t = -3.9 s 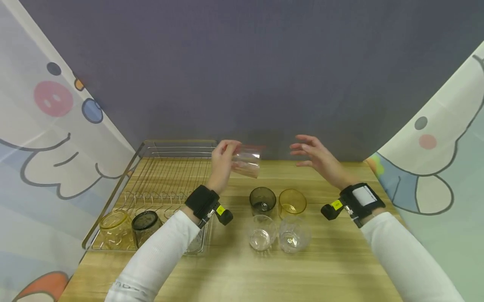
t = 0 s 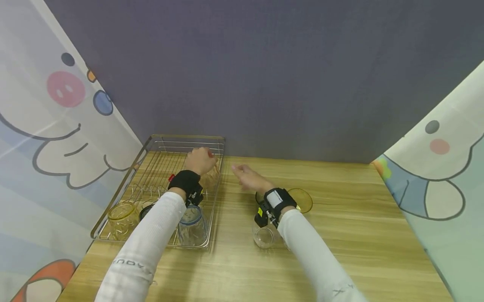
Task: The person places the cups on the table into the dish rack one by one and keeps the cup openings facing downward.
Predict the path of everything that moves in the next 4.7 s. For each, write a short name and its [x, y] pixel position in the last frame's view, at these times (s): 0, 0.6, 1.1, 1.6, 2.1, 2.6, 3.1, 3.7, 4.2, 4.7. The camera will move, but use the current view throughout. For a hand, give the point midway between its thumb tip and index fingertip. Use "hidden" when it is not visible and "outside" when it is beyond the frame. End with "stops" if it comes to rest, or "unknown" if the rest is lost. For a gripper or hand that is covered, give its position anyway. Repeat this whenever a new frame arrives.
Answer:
left hand: [210, 158] [208, 163] [208, 167] [204, 171] [204, 169] [207, 162] [206, 151] [193, 136] unknown
right hand: [232, 170] [226, 176] [227, 177] [227, 178] [224, 179] [227, 177] [235, 171] [252, 160] [274, 153] [289, 149]

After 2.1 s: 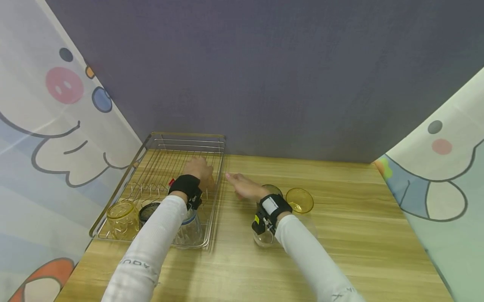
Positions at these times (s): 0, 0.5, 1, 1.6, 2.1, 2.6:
left hand: [204, 168] [207, 160] [207, 149] [194, 135] unknown
right hand: [224, 178] [228, 176] [235, 170] [253, 159] [275, 152] [291, 149]

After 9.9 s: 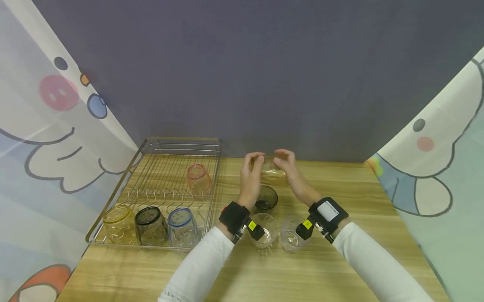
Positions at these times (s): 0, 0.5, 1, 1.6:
smooth amber glass cup: [271, 169] [263, 166] [244, 162] [221, 156]
left hand: [263, 156] [252, 150] [233, 147] [208, 140]
right hand: [277, 155] [274, 152] [289, 145] [312, 137]

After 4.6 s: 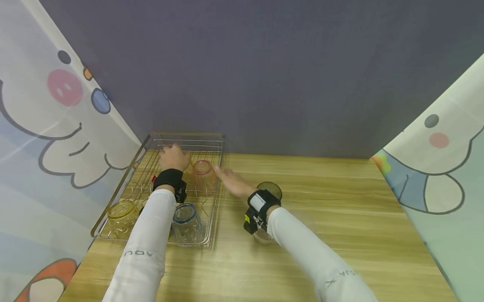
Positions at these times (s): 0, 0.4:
left hand: [175, 150] [178, 161]

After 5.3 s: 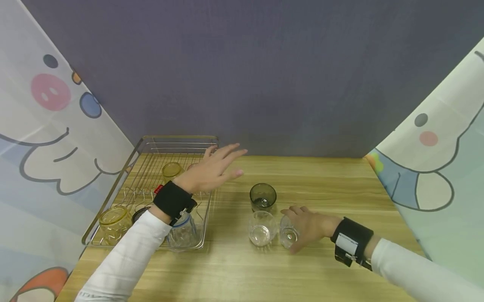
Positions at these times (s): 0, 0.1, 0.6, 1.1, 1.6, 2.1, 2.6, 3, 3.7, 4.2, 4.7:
clear textured glass cup: [292, 232] [292, 231] [291, 231] [292, 231] [292, 231] [293, 229] [293, 224] [293, 208] [287, 187] [282, 176] [279, 168]
left hand: [243, 161] [245, 161] [239, 161] [230, 156] [220, 149] [215, 143] [217, 141] [219, 135] [235, 130] [250, 137] [270, 155]
right hand: [287, 237] [286, 237] [287, 242] [288, 243] [289, 241] [292, 237] [293, 226] [293, 210] [289, 185] [284, 172] [282, 163]

